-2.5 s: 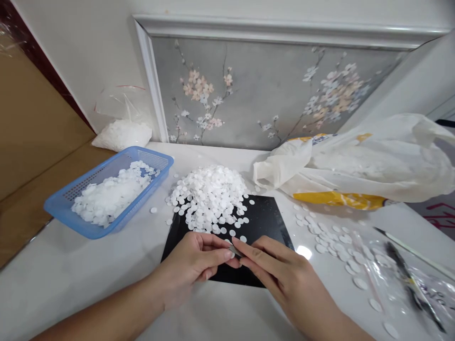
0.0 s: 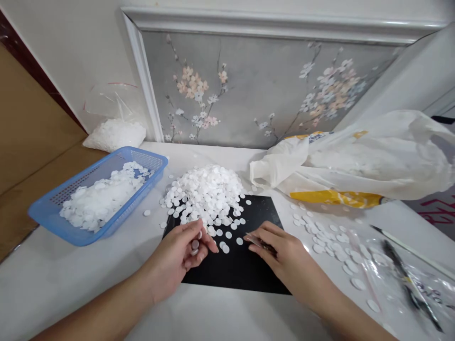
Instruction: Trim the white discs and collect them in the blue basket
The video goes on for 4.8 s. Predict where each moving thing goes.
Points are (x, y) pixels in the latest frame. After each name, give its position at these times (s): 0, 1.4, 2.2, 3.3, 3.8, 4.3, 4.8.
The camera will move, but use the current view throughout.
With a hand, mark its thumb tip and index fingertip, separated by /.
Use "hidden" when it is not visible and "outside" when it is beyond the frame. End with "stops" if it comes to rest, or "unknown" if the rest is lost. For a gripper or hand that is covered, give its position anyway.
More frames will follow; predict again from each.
small dark thread snips: (262, 244) (234, 254) hidden (264, 245) (249, 253) (248, 248) (251, 239)
left hand: (206, 223)/(209, 239) (230, 252)/(227, 254) (227, 250)/(227, 250) (209, 228)/(217, 233) (218, 241)/(222, 243) (220, 239)/(220, 239) (225, 243)/(226, 249)
right hand: (252, 245)/(248, 253) (244, 255)/(226, 236) (244, 247)/(230, 234) (249, 244)/(250, 254) (241, 260)/(241, 262) (240, 248)/(241, 253) (238, 234)/(232, 229)

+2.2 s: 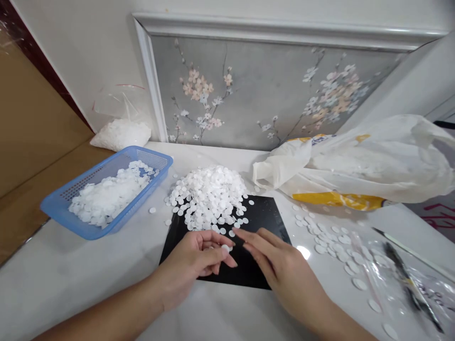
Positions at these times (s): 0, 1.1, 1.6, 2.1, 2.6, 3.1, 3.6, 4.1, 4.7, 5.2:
small dark thread snips: hidden (267, 243) (252, 250) (250, 245) (254, 236) (242, 243) (236, 249) (236, 250) stops
white disc: hidden hidden hidden hidden hidden (222, 239) (226, 244) (227, 247) stops
left hand: (231, 245)/(231, 247) (214, 225)/(221, 230) (222, 237)/(225, 239) (224, 236)/(223, 236) (229, 239)/(230, 245) (225, 232)/(226, 237) (231, 243)/(231, 244) (231, 246)/(233, 248) (232, 250)/(235, 251) (231, 250)/(235, 251)
right hand: (248, 244)/(234, 232) (252, 242)/(253, 251) (244, 258)/(244, 259) (243, 245)/(244, 250) (242, 231)/(236, 226) (248, 248)/(233, 225) (246, 252)/(228, 231) (245, 252)/(227, 234) (248, 255)/(229, 237) (247, 256)/(228, 238)

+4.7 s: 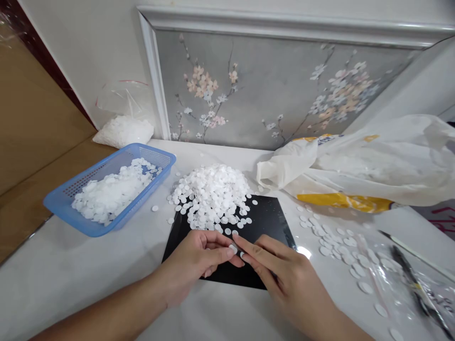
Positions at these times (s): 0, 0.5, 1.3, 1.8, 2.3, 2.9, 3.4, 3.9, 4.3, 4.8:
small dark thread snips: (242, 253) (241, 253) (254, 249) (251, 248) (245, 247) (241, 238) (244, 229) (241, 226) (233, 228) (232, 228)
handful of white discs: hidden hidden hidden hidden hidden hidden hidden (207, 239) (206, 240) (194, 234)
left hand: (237, 250)/(239, 251) (236, 250)/(239, 250) (208, 220)/(213, 224) (219, 237)/(223, 243) (207, 227)/(207, 226) (217, 232)/(223, 244) (217, 219)/(212, 226) (218, 223)/(219, 231) (211, 211)/(216, 226) (201, 207)/(204, 227)
right hand: (253, 255)/(233, 237) (251, 256)/(232, 237) (246, 249)/(249, 254) (244, 251)/(249, 254) (243, 254)/(246, 256) (241, 245)/(245, 248) (239, 229)/(240, 234) (238, 231)/(233, 233) (231, 232)/(230, 236) (231, 232)/(230, 235)

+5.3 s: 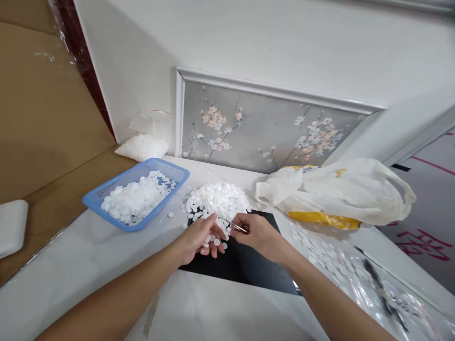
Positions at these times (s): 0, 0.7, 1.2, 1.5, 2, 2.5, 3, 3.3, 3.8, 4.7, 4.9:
small dark thread snips: (240, 228) (232, 241) (231, 246) (230, 231) (230, 228) (274, 238) (286, 235) (294, 240) (282, 259) stops
white disc: hidden hidden hidden hidden hidden (258, 248) (261, 254) (261, 254) (265, 258) (268, 263) (268, 261)
left hand: (221, 214)/(223, 236) (187, 183)/(189, 192) (165, 182)/(167, 182) (195, 205)/(201, 210) (212, 232)/(214, 209) (232, 243)/(235, 218) (235, 249)/(239, 216) (239, 272)/(254, 242) (240, 278)/(257, 240) stops
right hand: (231, 233)/(235, 236) (224, 245)/(227, 246) (226, 250)/(230, 247) (224, 231)/(220, 235) (222, 230)/(221, 235) (262, 242)/(269, 258) (277, 233)/(277, 241) (281, 236)/(273, 237) (271, 260)/(274, 262) (274, 263)/(275, 265) (274, 264)/(277, 266)

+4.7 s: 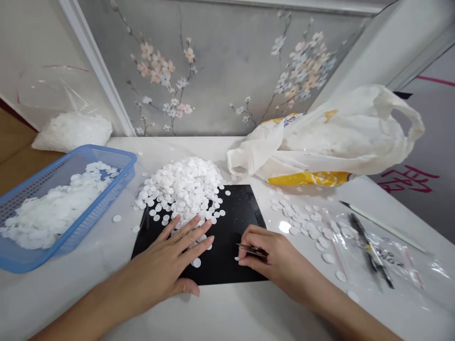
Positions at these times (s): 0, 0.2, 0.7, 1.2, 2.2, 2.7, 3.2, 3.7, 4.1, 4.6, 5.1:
small dark thread snips: (252, 251) (253, 253) (262, 244) (255, 255) (251, 240) (228, 244) (217, 251) (224, 227) (215, 228) (213, 230) (211, 257)
left hand: (201, 290)/(218, 240) (200, 289)/(217, 238) (199, 294)/(215, 241) (200, 292)/(215, 239) (193, 263)/(205, 228) (181, 247)/(190, 255) (184, 241)/(186, 247) (181, 242)/(180, 252) (172, 234)/(172, 236) (168, 219)/(171, 242) (184, 250)/(193, 254)
right hand: (245, 257)/(245, 262) (244, 259)/(246, 264) (248, 244)/(242, 251) (243, 258)/(246, 265) (242, 235)/(237, 241) (226, 245)/(227, 253) (214, 253)/(213, 258) (217, 235)/(218, 233) (200, 237)/(207, 241) (191, 238)/(184, 246) (204, 267)/(204, 274)

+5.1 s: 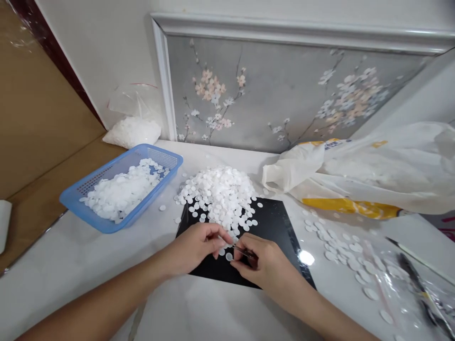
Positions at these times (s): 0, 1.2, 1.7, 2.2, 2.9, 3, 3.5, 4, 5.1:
small dark thread snips: (246, 253) (243, 240) (263, 230) (253, 240) (248, 234) (248, 233) (249, 232) (256, 236) (249, 247)
left hand: (224, 240)/(231, 246) (219, 246)/(221, 245) (218, 233)/(215, 230) (209, 225)/(212, 228) (221, 248)/(219, 249) (220, 249)/(218, 250) (221, 235)/(218, 238) (222, 243)/(223, 247) (220, 252)/(220, 253)
right hand: (238, 261)/(240, 266) (237, 240)/(236, 248) (252, 232)/(252, 236) (243, 244)/(243, 248) (240, 243)/(238, 245) (241, 244)/(241, 247) (242, 243)/(243, 246) (245, 241)/(245, 248) (238, 252)/(234, 255)

